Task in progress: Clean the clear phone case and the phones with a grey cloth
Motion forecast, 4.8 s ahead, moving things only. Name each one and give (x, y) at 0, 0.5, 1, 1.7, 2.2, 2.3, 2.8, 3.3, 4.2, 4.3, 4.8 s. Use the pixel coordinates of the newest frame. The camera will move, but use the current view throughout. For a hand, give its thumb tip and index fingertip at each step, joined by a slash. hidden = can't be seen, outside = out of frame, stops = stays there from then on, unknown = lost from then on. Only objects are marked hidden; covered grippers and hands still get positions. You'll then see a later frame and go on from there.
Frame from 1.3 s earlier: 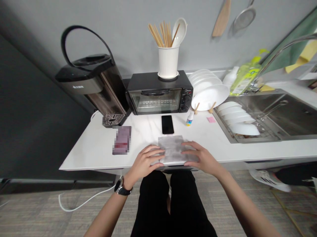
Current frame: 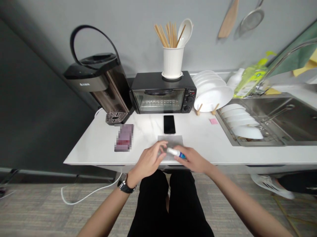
small spray bottle: (176, 153) (203, 163) (191, 152) (186, 154) (189, 154) (186, 156) (181, 146) (179, 142) (177, 154) (179, 154) (187, 150)
left hand: (165, 154)/(167, 146) (163, 157)/(157, 164) (180, 139)/(184, 137) (181, 139)/(182, 139) (160, 142)/(161, 139) (160, 143)/(161, 139) (163, 147)/(163, 142) (163, 146)/(162, 141) (171, 153)/(170, 140) (175, 159)/(174, 144) (181, 161)/(181, 139)
right hand: (175, 157)/(173, 153) (200, 165)/(198, 161) (190, 143)/(184, 145) (187, 145)/(180, 148) (191, 145)/(187, 137) (186, 149)/(182, 141) (177, 150)/(173, 138) (179, 145)/(171, 142) (180, 159)/(172, 148) (178, 162)/(169, 151) (185, 150)/(180, 143)

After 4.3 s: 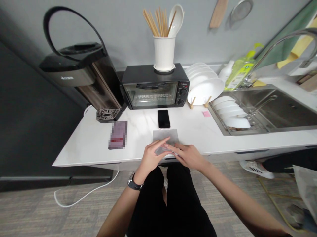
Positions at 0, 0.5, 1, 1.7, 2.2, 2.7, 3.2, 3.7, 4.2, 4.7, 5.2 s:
small spray bottle: (174, 147) (182, 143) (194, 111) stops
black smartphone: (164, 118) (164, 118) (163, 118) (165, 116) (167, 119) (167, 118) (165, 111) (165, 112) (164, 111) (146, 103) (164, 117)
clear phone case: (164, 118) (164, 118) (163, 118) (165, 116) (167, 119) (167, 118) (165, 112) (166, 113) (165, 113) (167, 113) (172, 111)
left hand: (171, 151)/(169, 137) (176, 154)/(175, 133) (167, 119)/(158, 119) (162, 124)/(165, 109) (165, 125)/(169, 111) (164, 124)/(167, 109) (164, 118)/(160, 102) (165, 120)/(162, 103) (166, 119)/(162, 102) (154, 107)/(145, 94) (165, 123)/(166, 112)
right hand: (174, 155)/(164, 145) (179, 142)/(175, 136) (193, 116)/(210, 103) (170, 108)/(167, 108) (171, 108)/(169, 114) (172, 106)/(170, 112) (171, 108)/(170, 112) (173, 107)/(168, 108) (171, 107)/(167, 112) (177, 104)/(176, 110) (182, 104)/(180, 109)

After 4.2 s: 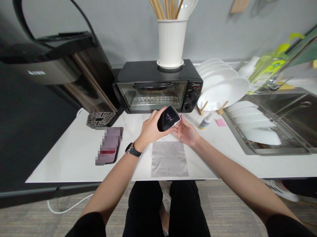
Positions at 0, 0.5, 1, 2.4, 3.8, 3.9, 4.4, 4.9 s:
grey cloth: (169, 159) (169, 159) (169, 159) (169, 159) (166, 160) (176, 157) (159, 153) (182, 145)
black smartphone: (168, 118) (145, 107) (168, 124) (164, 127) stops
clear phone case: (170, 120) (172, 121) (179, 119) (150, 152) (171, 153) (169, 154) (175, 151) (169, 153)
left hand: (170, 128)/(166, 107) (155, 114)/(144, 96) (169, 133)/(171, 119) (151, 166)/(143, 147) (166, 165)/(161, 138) stops
right hand: (178, 114)/(171, 120) (186, 112)/(184, 118) (193, 112)/(189, 118) (174, 159)/(173, 151) (166, 159)/(164, 163) (177, 155)/(176, 159) (160, 156)/(160, 160) (181, 144)/(180, 147)

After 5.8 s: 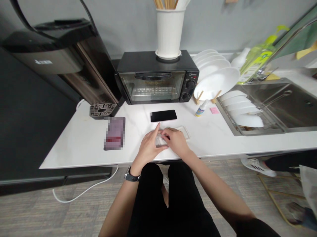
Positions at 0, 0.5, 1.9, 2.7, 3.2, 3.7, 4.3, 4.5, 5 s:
grey cloth: (161, 138) (179, 131) (183, 130) (183, 130) (181, 135) (166, 137) (166, 139) (185, 133) (169, 139)
right hand: (164, 136)/(163, 137) (182, 130)/(180, 131) (183, 131)/(179, 133) (184, 130)/(180, 132) (182, 135)/(180, 140) (169, 141)/(167, 146) (168, 142)/(167, 147) (185, 133)/(182, 137) (173, 141)/(170, 145)

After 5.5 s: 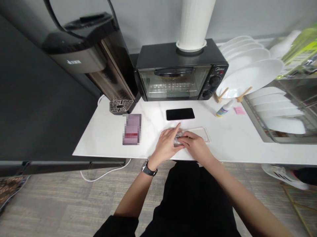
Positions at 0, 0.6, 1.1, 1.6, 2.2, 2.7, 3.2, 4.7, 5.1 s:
grey cloth: (178, 138) (177, 138) (182, 134) (188, 130) (182, 132) (199, 129) (204, 132) (179, 139) (177, 139)
right hand: (182, 140)/(178, 144) (183, 140)/(179, 144) (186, 138)/(181, 140) (191, 135)/(187, 135) (188, 136)/(184, 135) (200, 133)/(195, 132) (204, 135)/(200, 136) (185, 140)/(182, 144) (185, 138)/(180, 138)

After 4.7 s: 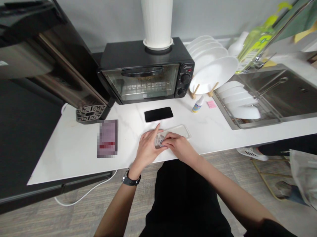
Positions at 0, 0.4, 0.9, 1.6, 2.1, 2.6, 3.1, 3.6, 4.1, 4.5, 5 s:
grey cloth: (160, 141) (158, 140) (167, 130) (159, 141) (159, 139) (159, 139) (159, 141) (164, 133) (168, 130) (183, 129) (180, 132)
right hand: (166, 141)/(164, 146) (166, 139)/(161, 140) (171, 135)/(166, 135) (166, 143)/(162, 146) (165, 143)/(160, 146) (165, 143)/(161, 145) (164, 140)/(160, 141) (169, 138)/(164, 137) (172, 137)/(167, 135) (184, 131)/(180, 132) (182, 135)/(178, 135)

